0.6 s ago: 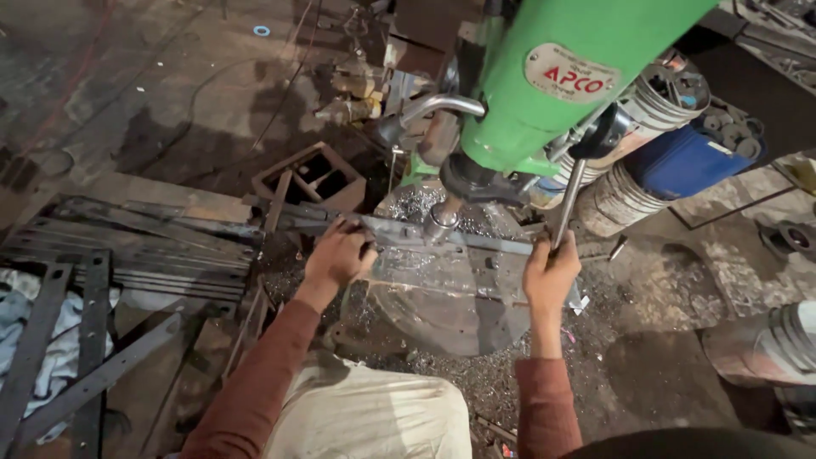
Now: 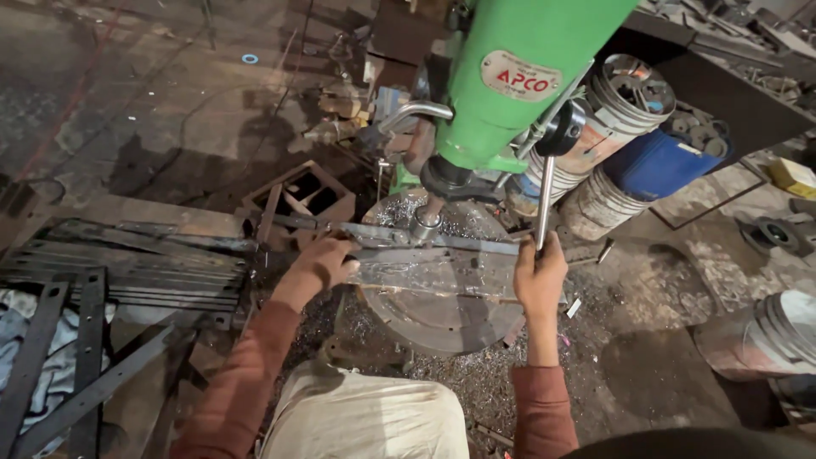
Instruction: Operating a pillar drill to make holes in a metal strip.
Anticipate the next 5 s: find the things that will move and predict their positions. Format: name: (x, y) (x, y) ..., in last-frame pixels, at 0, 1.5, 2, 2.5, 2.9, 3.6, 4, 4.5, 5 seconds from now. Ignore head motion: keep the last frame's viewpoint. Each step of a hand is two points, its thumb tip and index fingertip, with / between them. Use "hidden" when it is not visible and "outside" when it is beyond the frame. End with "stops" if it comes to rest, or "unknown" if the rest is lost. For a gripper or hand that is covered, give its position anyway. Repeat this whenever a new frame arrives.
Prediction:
left hand: (354, 264)/(355, 247) (374, 256)/(375, 251) (377, 257)/(372, 253) (379, 258)/(364, 258) (377, 257)/(375, 250) stops
right hand: (528, 239)/(530, 241) (524, 236)/(521, 239) (519, 222)/(514, 237) (521, 216)/(518, 231) (522, 218)/(519, 225) (518, 216)/(515, 218) stops

